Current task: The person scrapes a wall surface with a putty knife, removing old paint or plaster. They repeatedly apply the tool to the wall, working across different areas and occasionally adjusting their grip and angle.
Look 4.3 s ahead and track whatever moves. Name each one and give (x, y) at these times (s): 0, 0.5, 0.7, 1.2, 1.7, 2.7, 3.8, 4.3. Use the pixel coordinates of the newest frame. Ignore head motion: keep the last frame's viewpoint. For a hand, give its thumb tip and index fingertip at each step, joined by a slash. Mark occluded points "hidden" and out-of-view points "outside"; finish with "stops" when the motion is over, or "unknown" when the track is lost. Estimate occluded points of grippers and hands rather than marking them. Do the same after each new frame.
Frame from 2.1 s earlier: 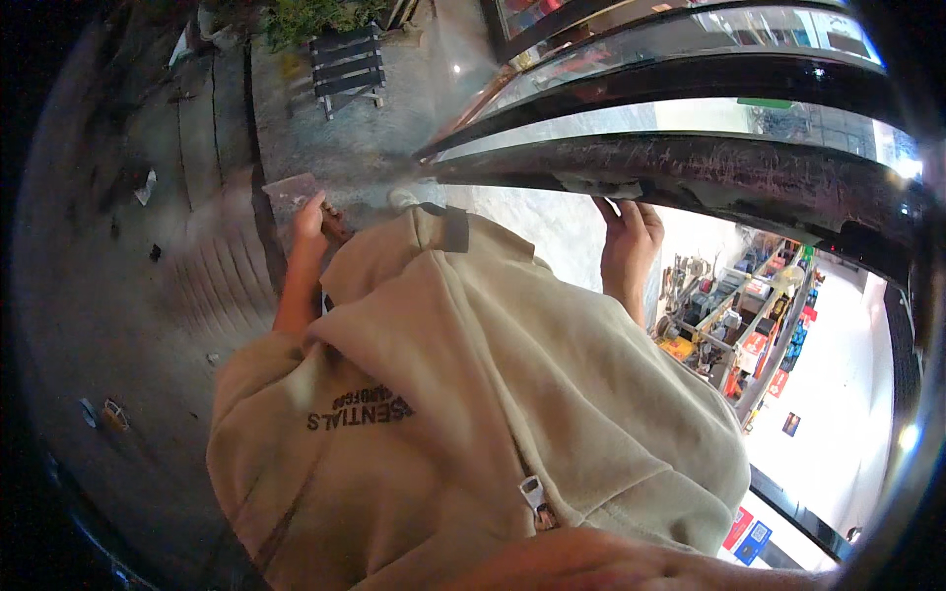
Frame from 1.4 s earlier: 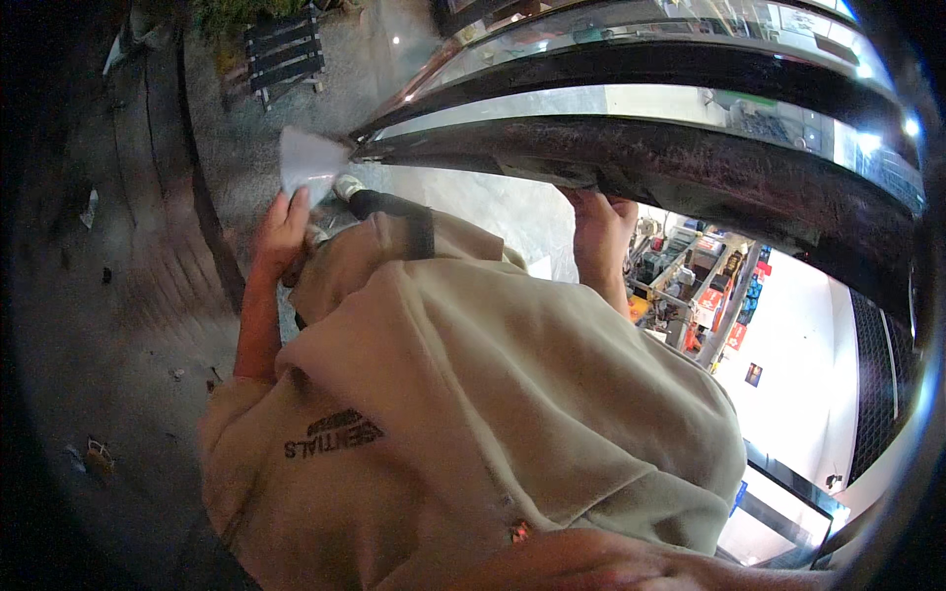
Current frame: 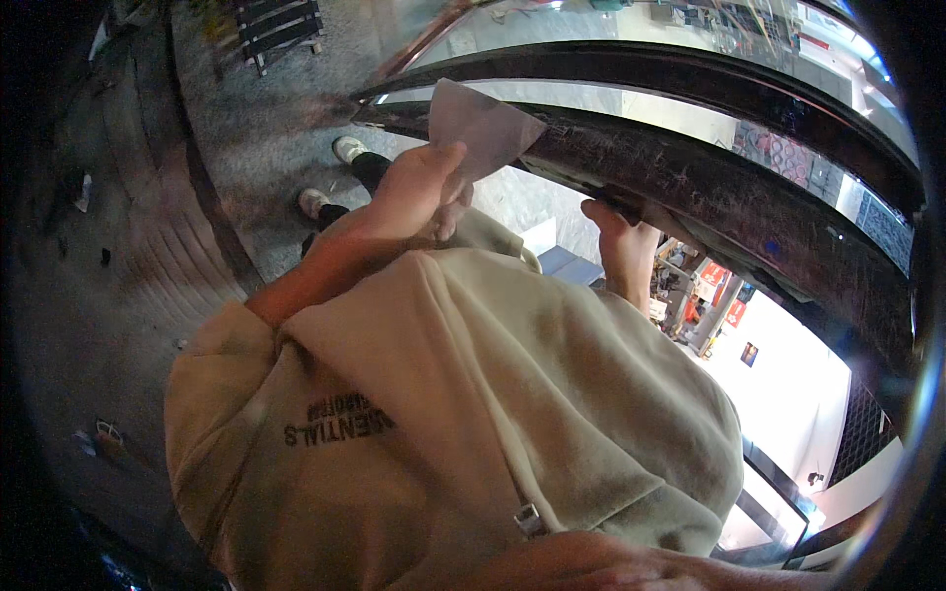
wide metal putty knife: (473, 140) (437, 137) (461, 138) (446, 138) (435, 131) (415, 135) (455, 160) (474, 168)
black-framed glass door: (643, 106) (639, 104) (629, 100) (615, 107) (614, 123) (612, 140) stops
left hand: (450, 135)/(442, 180) (430, 131)/(430, 168) (446, 138)/(441, 181) (435, 139)/(427, 178) (437, 136)/(427, 162) (390, 148)/(390, 121) (419, 149)/(469, 132) (438, 175)/(488, 143)
right hand: (582, 202)/(599, 181) (584, 206)/(599, 184) (580, 199)/(595, 178) (575, 211)/(588, 190) (586, 207)/(616, 181) (425, 142)/(408, 139) (456, 167)/(455, 156) (475, 182)/(479, 169)

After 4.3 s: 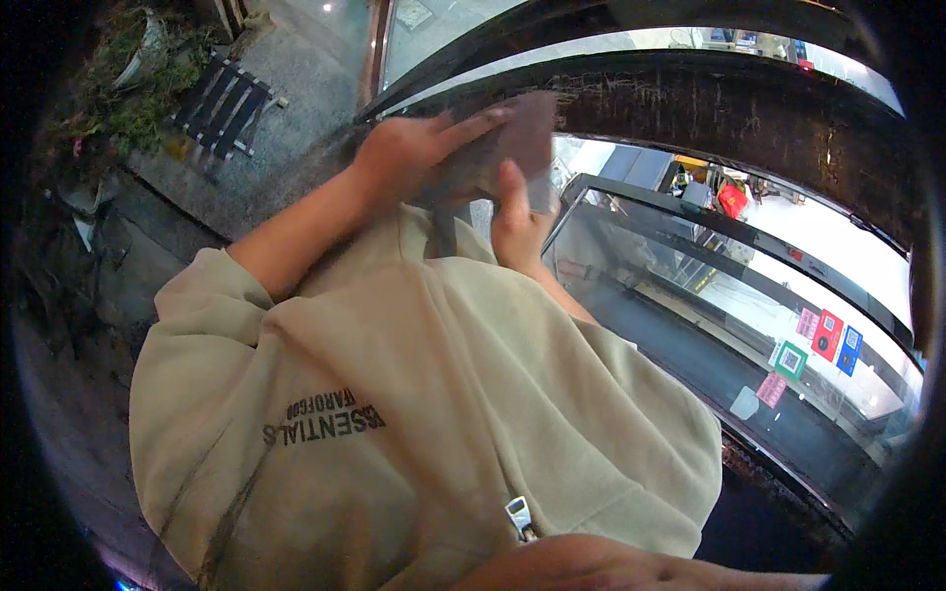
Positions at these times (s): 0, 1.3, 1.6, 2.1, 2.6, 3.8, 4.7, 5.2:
wide metal putty knife: (503, 148) (502, 171) (497, 172) (520, 176) (519, 174) (558, 153) (607, 138) (633, 121)
left hand: (469, 171)/(502, 116) (457, 184)/(502, 140) (442, 188)/(494, 138) (467, 188)/(514, 139) (453, 184)/(516, 134) (502, 160)/(558, 112) (540, 144)/(609, 94) (559, 131)/(631, 79)
right hand: (511, 164)/(508, 145) (514, 193)/(500, 179) (510, 194)/(497, 179) (524, 195)/(508, 181) (535, 193)/(511, 178) (566, 182)/(554, 155) (624, 167)/(608, 129) (637, 162)/(620, 122)

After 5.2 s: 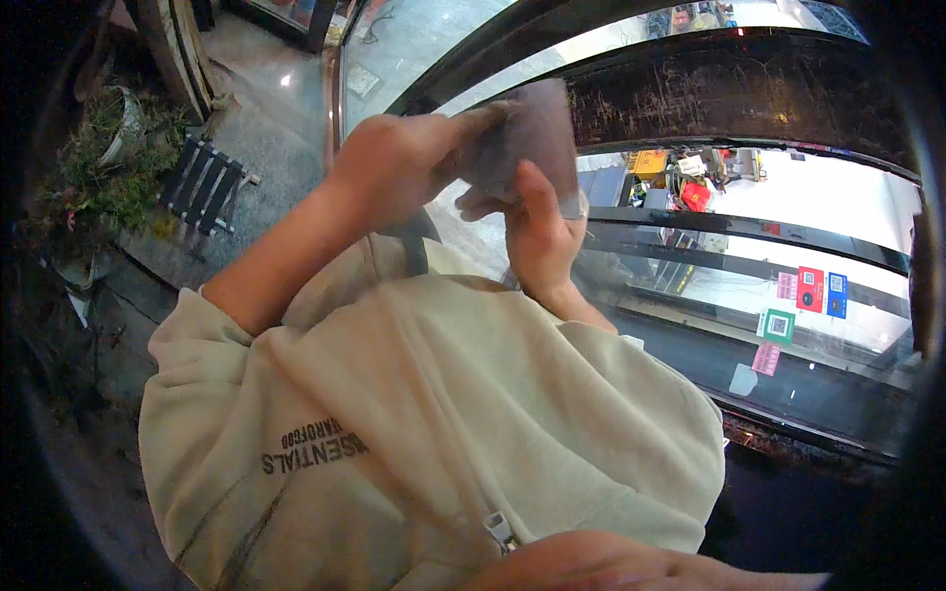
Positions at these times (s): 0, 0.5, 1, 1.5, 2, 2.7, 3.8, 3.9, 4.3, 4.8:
wide metal putty knife: (517, 145) (531, 153) (509, 159) (556, 161) (588, 155) (556, 169) (510, 179) (463, 192) (485, 183) (491, 172)
left hand: (464, 169)/(505, 112) (460, 165)/(518, 114) (456, 179)/(485, 132) (490, 168)/(554, 125) (504, 163)/(582, 115) (485, 182)/(553, 128) (461, 192)/(503, 143) (429, 227)/(448, 163) (446, 205)/(480, 143) (452, 184)/(487, 136)
right hand: (525, 176)/(511, 149) (547, 187)/(539, 137) (519, 183)/(510, 145) (572, 199)/(573, 143) (600, 195)/(594, 140) (571, 205)/(578, 166) (515, 207)/(516, 164) (477, 210)/(472, 182) (503, 202)/(490, 175) (505, 191)/(498, 154)

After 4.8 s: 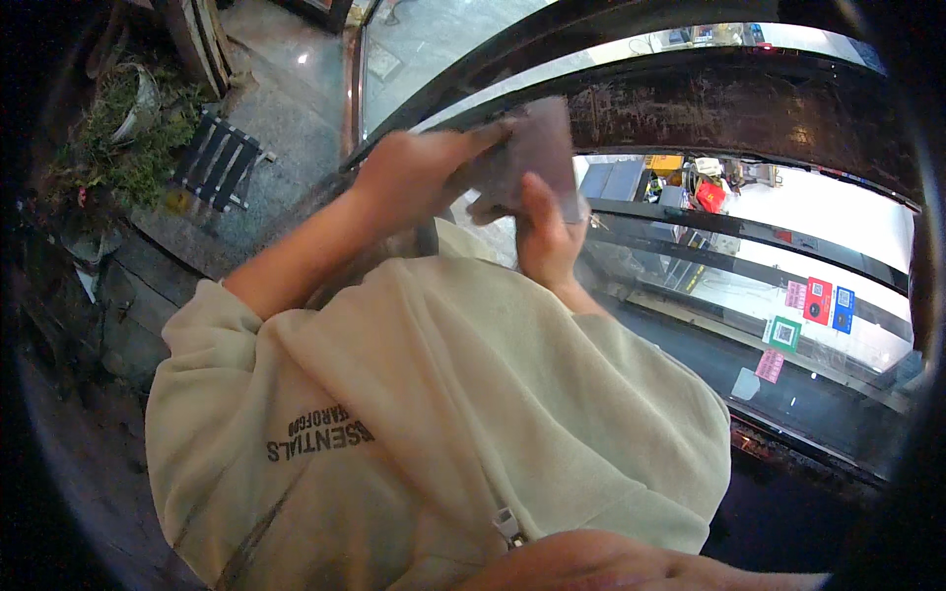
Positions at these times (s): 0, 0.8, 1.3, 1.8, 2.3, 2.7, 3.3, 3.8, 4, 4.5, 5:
wide metal putty knife: (520, 160) (517, 164) (519, 162) (533, 160) (523, 168) (487, 185) (272, 169) (247, 234) (244, 210) (195, 235) (176, 197)
black-framed glass door: (609, 52) (609, 52) (609, 52) (609, 52) (609, 52) (609, 52) (609, 52) (569, 60) (583, 69) outside outside
left hand: (479, 170)/(519, 124) (470, 185)/(509, 131) (470, 188)/(507, 134) (472, 179)/(514, 125) (463, 185)/(505, 131) (442, 208)/(470, 155) (286, 193)/(265, 172) (263, 235)/(255, 233) (262, 224)/(251, 221) (214, 256)/(214, 261) (192, 218)/(191, 218)
right hand: (535, 180)/(527, 142) (526, 188)/(528, 149) (529, 190)/(523, 146) (553, 180)/(530, 145) (523, 193)/(515, 150) (492, 201)/(479, 179) (556, 159)/(542, 162) (483, 160)/(494, 138) (511, 137)/(531, 117) (607, 104)/(604, 100) (530, 139)/(537, 140)

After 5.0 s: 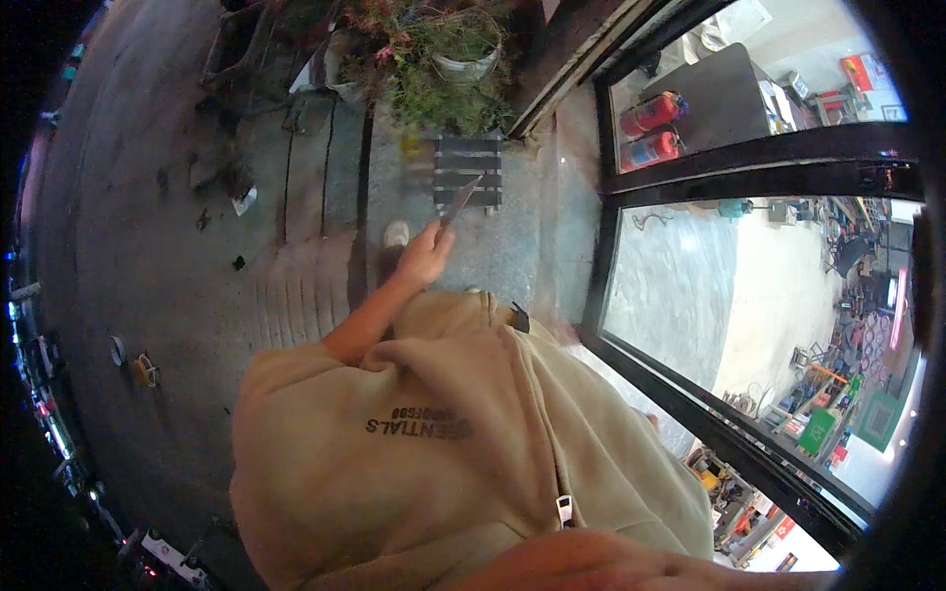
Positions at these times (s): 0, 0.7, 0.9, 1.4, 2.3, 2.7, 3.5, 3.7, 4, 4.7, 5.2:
wide metal putty knife: (458, 204) (479, 55) outside outside outside outside outside outside outside outside outside
left hand: (453, 233)/(447, 224) (481, 78)/(482, 72) (488, 17)/(490, 10) outside outside outside outside outside stops
right hand: (633, 408)/(635, 413) (451, 104)/(468, 87) (492, 28)/(501, 27) outside outside outside outside outside outside outside outside

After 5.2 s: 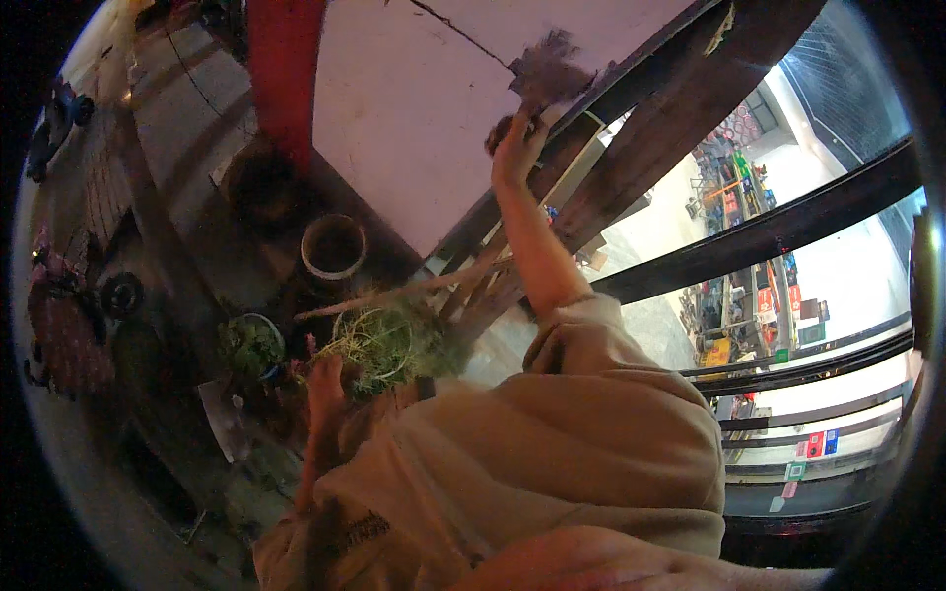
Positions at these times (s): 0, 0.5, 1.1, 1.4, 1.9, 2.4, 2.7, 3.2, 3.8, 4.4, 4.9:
wide metal putty knife: (545, 86) (542, 95) (551, 108) (551, 107) (580, 92) (588, 88) (589, 89) (607, 94) (596, 72) (596, 65) (622, 85)
left hand: (340, 357)/(341, 355) (342, 352)/(349, 358) (344, 355)/(350, 357) (347, 350)/(350, 349) (341, 363)/(349, 363) (355, 361)/(362, 362) (346, 366)/(355, 366) (343, 365)/(353, 367) (339, 361)/(349, 360) (324, 361)/(327, 356) (322, 363)/(331, 358)
right hand: (526, 109)/(527, 112) (535, 120)/(534, 128) (539, 133)/(542, 139) (547, 129)/(545, 132) (583, 121)/(595, 109) (601, 118)/(608, 99) (601, 113)/(606, 95) (616, 112)/(617, 99) (610, 99)/(611, 84) (616, 96)/(617, 86) (633, 101)/(634, 88)

